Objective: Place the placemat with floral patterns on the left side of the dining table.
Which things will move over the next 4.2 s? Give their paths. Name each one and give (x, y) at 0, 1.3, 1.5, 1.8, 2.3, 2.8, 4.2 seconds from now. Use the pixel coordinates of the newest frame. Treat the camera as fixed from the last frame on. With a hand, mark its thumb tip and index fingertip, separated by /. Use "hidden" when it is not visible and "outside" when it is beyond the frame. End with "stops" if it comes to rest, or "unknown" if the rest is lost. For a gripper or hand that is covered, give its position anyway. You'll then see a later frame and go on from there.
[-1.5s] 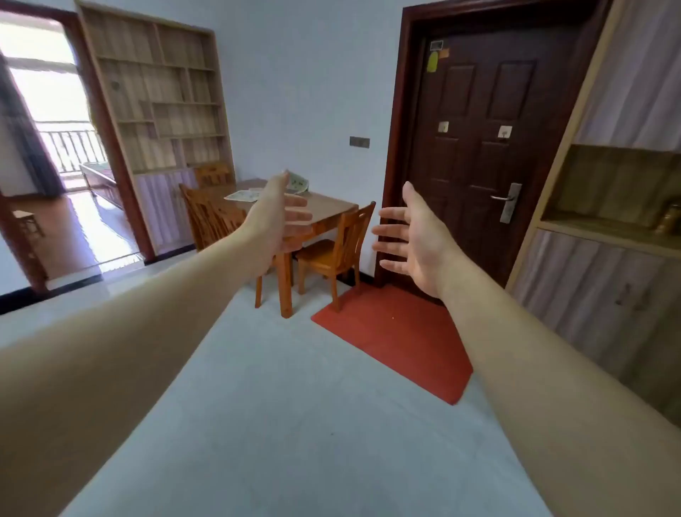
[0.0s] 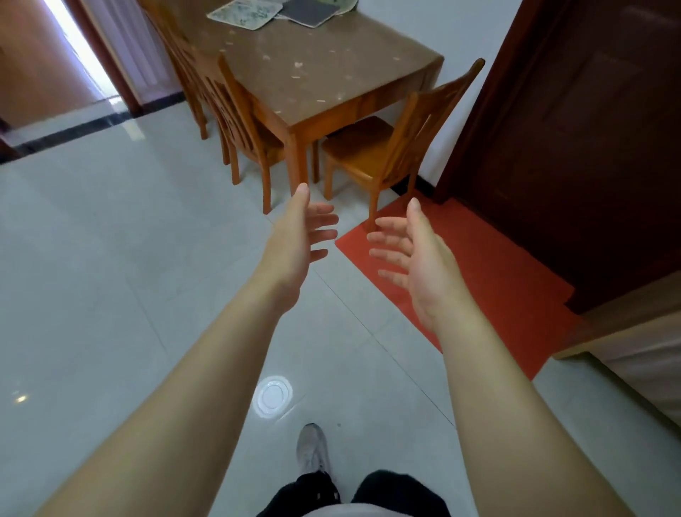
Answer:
left hand: (301, 186)/(338, 209) (187, 2)/(213, 19) outside outside outside outside outside
right hand: (413, 201)/(375, 221) outside/(246, 18) outside outside outside outside outside

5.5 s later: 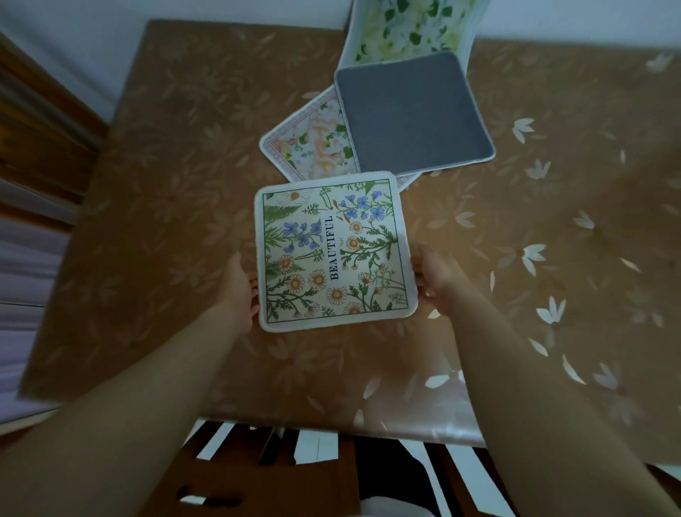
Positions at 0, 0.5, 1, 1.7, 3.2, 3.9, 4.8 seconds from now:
blue wildflower and daisy placemat: (333, 249) (289, 280) (289, 283) (290, 283) (284, 308) stops
left hand: (239, 252)/(267, 272) (170, 237)/(195, 263) (158, 301)/(198, 317) (172, 324)/(217, 328) (154, 272)/(181, 304) (158, 283)/(181, 307) (227, 362)/(229, 279)
right hand: (416, 249)/(400, 265) (318, 328)/(313, 360) (313, 222)/(309, 245) (325, 209)/(336, 232) (342, 319)/(320, 338) (340, 319)/(321, 340) (243, 342)/(264, 279)

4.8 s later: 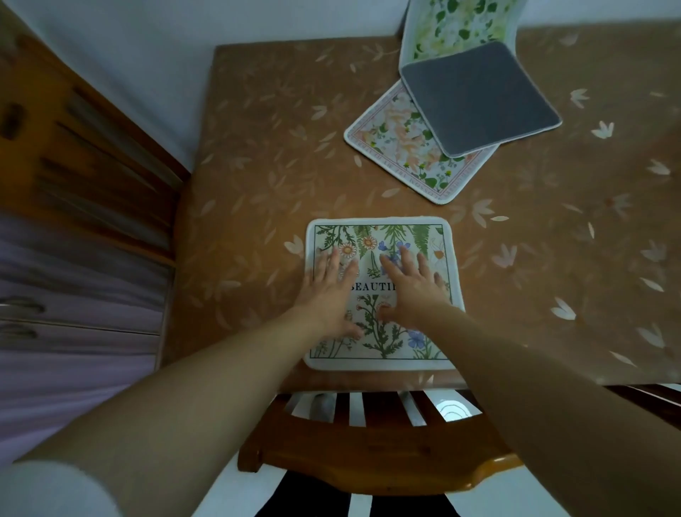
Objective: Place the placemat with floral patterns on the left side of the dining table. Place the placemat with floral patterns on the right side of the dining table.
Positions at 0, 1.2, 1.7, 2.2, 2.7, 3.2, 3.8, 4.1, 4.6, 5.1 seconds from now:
white rose placemat with gray back: (479, 99) (483, 98) (480, 96) (485, 105) (528, 135) (597, 150) outside outside outside outside
left hand: (364, 331)/(353, 253) (462, 148)/(460, 119) (467, 143)/(470, 126) (465, 142)/(460, 133) (489, 150)/(481, 130) (629, 106)/(627, 96) outside outside (672, 203)/(649, 238) (667, 236)/(664, 266)
right hand: (374, 312)/(384, 251) (486, 145)/(489, 116) (476, 143)/(469, 120) (487, 143)/(475, 142) (559, 147)/(548, 156) outside outside outside outside outside

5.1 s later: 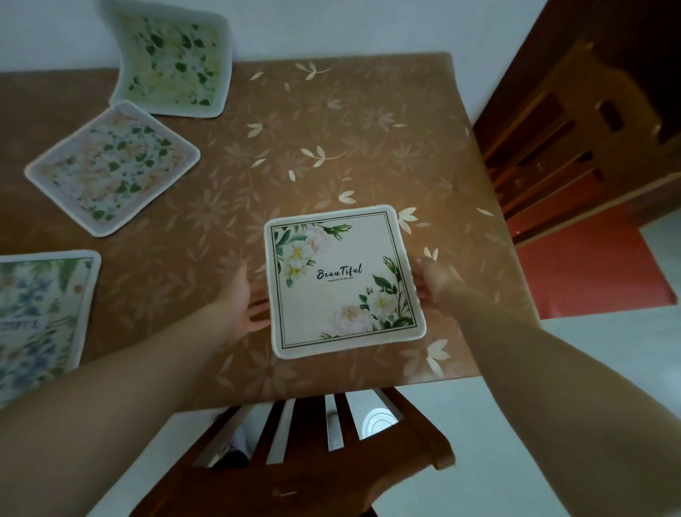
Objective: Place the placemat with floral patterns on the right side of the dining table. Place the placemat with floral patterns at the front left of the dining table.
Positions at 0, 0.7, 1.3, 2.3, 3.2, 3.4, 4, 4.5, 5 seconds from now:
white rose placemat with gray back: (343, 278) (300, 296) (296, 299) (289, 297) stops
pink floral placemat: (112, 165) (112, 165) (112, 165) (112, 165) (80, 188) (51, 209) outside outside outside
left hand: (248, 261)/(275, 287) (202, 281)/(238, 308) (198, 289)/(227, 308) (59, 214)/(90, 228) outside outside outside outside outside
right hand: (417, 262)/(407, 278) (371, 268)/(368, 300) (366, 282)/(360, 305) (151, 237)/(138, 258) (58, 257)/(52, 274) (2, 295)/(1, 308) outside outside outside

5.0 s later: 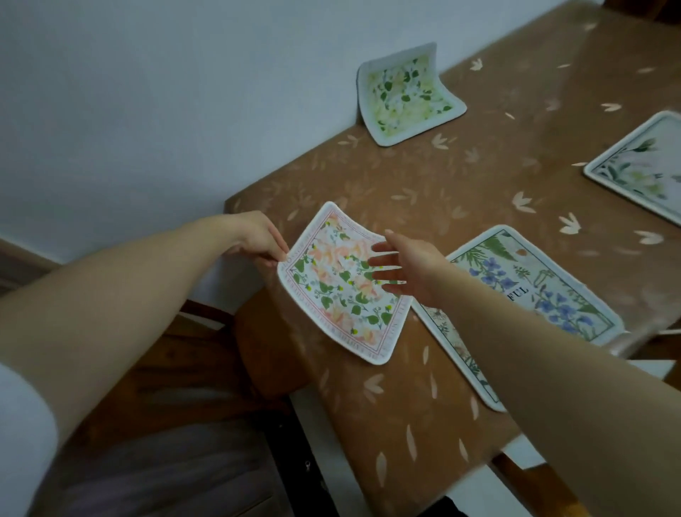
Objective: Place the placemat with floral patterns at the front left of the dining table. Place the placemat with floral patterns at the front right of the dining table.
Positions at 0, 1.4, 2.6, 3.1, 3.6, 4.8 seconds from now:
pink floral placemat: (345, 281) (325, 257) (324, 251) (322, 251) (327, 248) (327, 248)
left hand: (280, 261)/(283, 258) (306, 193)/(303, 214) (300, 181)/(302, 210) (297, 180)/(300, 207) (308, 186)/(313, 212) (383, 143)/(380, 142)
right hand: (385, 233)/(371, 253) (368, 255)/(362, 266) (368, 261)/(358, 271) (369, 261)/(358, 272) (392, 244)/(377, 257) (401, 192)/(423, 180)

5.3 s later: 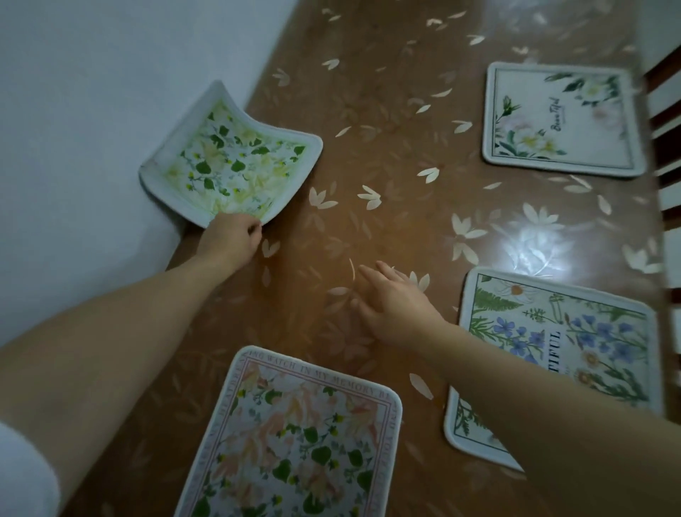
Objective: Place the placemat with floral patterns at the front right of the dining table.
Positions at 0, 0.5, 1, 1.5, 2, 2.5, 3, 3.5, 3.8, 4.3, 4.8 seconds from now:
yellow-green floral placemat: (232, 162) (348, 235) outside hidden outside outside outside outside outside outside outside
left hand: (256, 226)/(254, 236) (363, 182)/(362, 189) unknown
right hand: (353, 296)/(361, 262) (546, 280)/(548, 214) unknown

